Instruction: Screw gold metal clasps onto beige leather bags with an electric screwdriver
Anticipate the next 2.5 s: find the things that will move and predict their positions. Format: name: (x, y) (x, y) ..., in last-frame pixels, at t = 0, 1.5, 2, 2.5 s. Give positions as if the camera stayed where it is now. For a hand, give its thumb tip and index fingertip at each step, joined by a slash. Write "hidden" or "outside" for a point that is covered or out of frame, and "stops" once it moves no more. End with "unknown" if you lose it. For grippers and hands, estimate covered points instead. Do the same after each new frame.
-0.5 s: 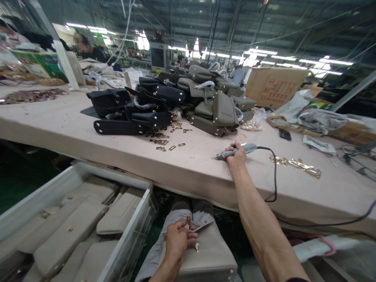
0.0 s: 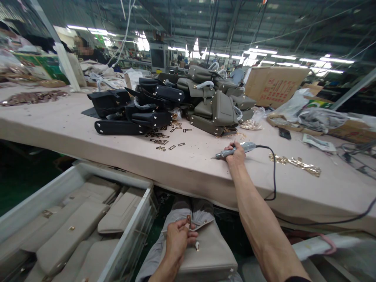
grey corded electric screwdriver: (236, 150) (244, 171) (212, 210) (208, 210)
right hand: (237, 139)/(236, 144) (239, 160)/(240, 165) (202, 200)/(206, 205) (197, 202)/(199, 207)

